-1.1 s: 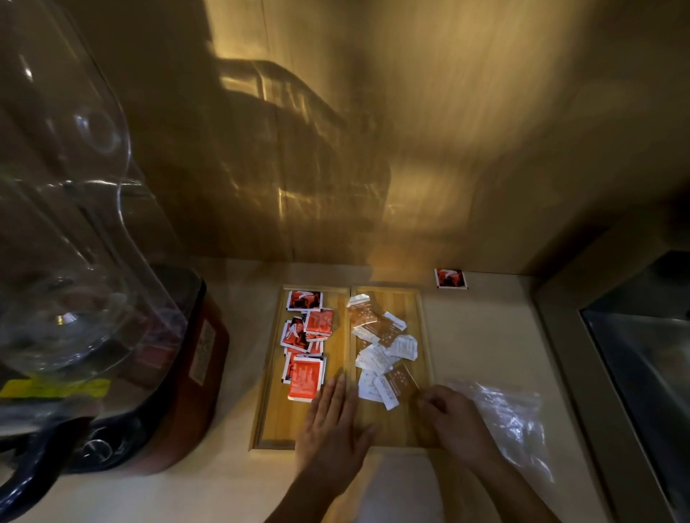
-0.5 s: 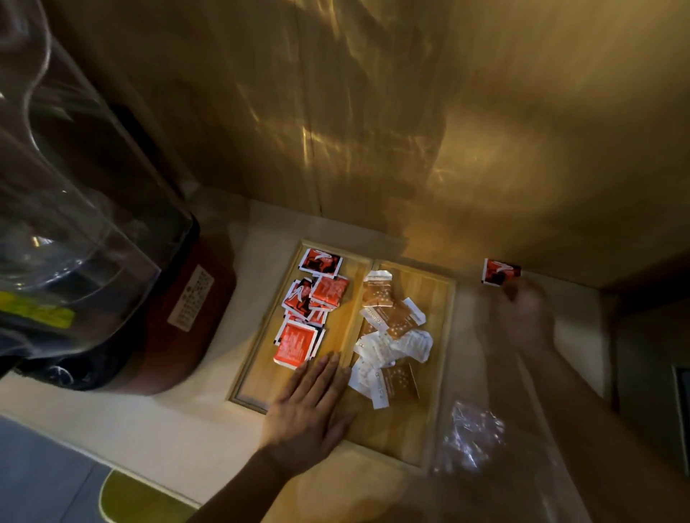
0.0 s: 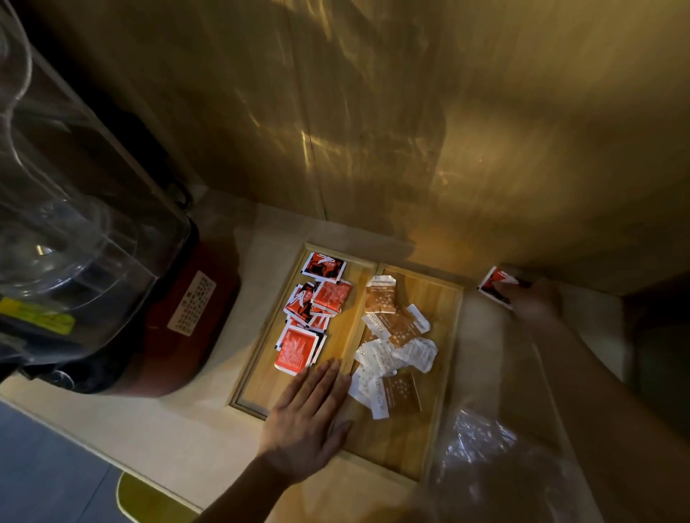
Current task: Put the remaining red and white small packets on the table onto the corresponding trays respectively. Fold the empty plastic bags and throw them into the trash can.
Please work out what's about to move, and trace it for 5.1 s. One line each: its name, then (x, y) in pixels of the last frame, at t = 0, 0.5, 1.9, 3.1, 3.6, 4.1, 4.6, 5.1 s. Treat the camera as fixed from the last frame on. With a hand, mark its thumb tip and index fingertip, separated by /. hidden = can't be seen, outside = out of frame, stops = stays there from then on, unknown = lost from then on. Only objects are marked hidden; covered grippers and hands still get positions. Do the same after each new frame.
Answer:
small red and black packet: (502, 287) (409, 320) (307, 344) stops
clear plastic zip bag: (498, 467) (498, 467) (499, 509) outside outside outside outside outside
left hand: (347, 422)/(343, 376) (349, 420)/(343, 380) outside/(456, 476) (512, 500)/(507, 486) (493, 436)/(507, 454) (479, 486)/(450, 472) (449, 462)/(442, 493) (354, 459)/(362, 518)
right hand: (493, 284)/(503, 288) (411, 313)/(409, 323) outside outside (572, 496)/(563, 502) outside/(522, 503) outside outside

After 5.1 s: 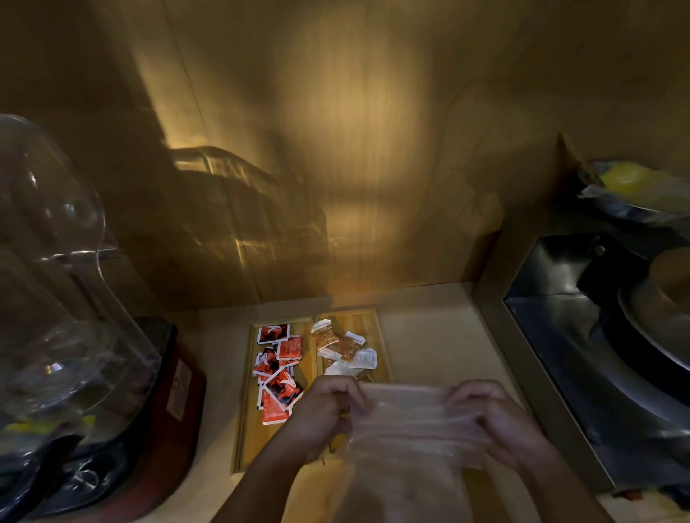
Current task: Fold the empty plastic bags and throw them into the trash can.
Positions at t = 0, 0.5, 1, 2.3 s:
clear plastic zip bag: (414, 424) (385, 442) (329, 472) outside
left hand: (351, 407)/(368, 415) (362, 457)/(366, 443) (315, 510)/(307, 487) outside
right hand: (447, 411)/(452, 411) (423, 413)/(409, 408) (348, 488)/(342, 467) outside

